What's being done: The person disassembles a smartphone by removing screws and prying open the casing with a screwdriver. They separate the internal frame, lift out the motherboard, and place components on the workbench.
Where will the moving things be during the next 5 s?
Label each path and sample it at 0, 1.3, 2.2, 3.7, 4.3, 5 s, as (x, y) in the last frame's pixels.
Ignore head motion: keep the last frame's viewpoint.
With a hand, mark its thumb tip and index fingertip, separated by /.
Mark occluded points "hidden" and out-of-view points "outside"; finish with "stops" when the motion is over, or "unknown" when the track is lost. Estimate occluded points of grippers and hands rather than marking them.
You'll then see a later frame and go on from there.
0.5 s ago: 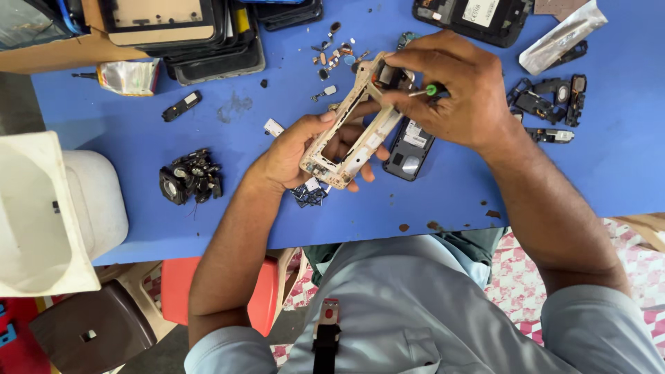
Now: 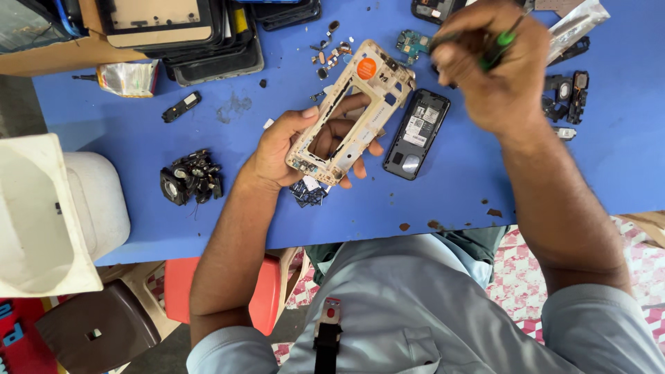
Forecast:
gold phone midframe with orange sticker: (350, 114) (320, 72) (317, 76) (305, 66) (358, 98) (357, 107)
green and black screwdriver: (499, 46) (443, 67) (417, 81) (422, 101) (480, 69) (472, 73)
small black phone module: (445, 45) (414, 68) hidden hidden hidden hidden
left hand: (312, 109)/(373, 97) (268, 97)/(329, 53) (274, 115)/(327, 48) (206, 87)/(319, 47) (250, 108)/(369, 81) (289, 103)/(365, 91)
right hand: (440, 49)/(447, 39) (426, 78)/(410, 50) (415, 91)/(403, 62) (403, 96)/(393, 71) (416, 67)/(433, 31) (423, 74)/(431, 54)

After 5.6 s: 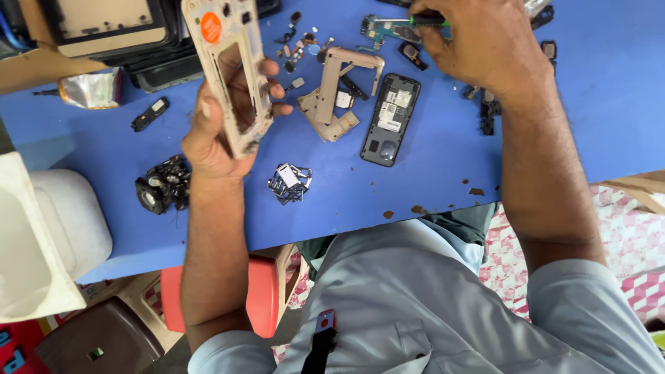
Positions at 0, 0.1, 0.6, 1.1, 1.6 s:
gold phone midframe with orange sticker: (231, 71) (224, 73) (227, 71) (220, 63) (248, 70)
beige L-shaped plastic cover: (331, 80) (331, 80) (331, 80) (339, 94) (351, 110)
left hand: (204, 103)/(247, 40) (206, 108)/(234, 34) (196, 71)/(189, 44) (182, 61)/(191, 49) (216, 68)/(224, 53)
right hand: (426, 34)/(425, 13) (425, 32)/(422, 10) (422, 36)/(425, 9) (345, 146)/(332, 60) (365, 154)/(331, 71)

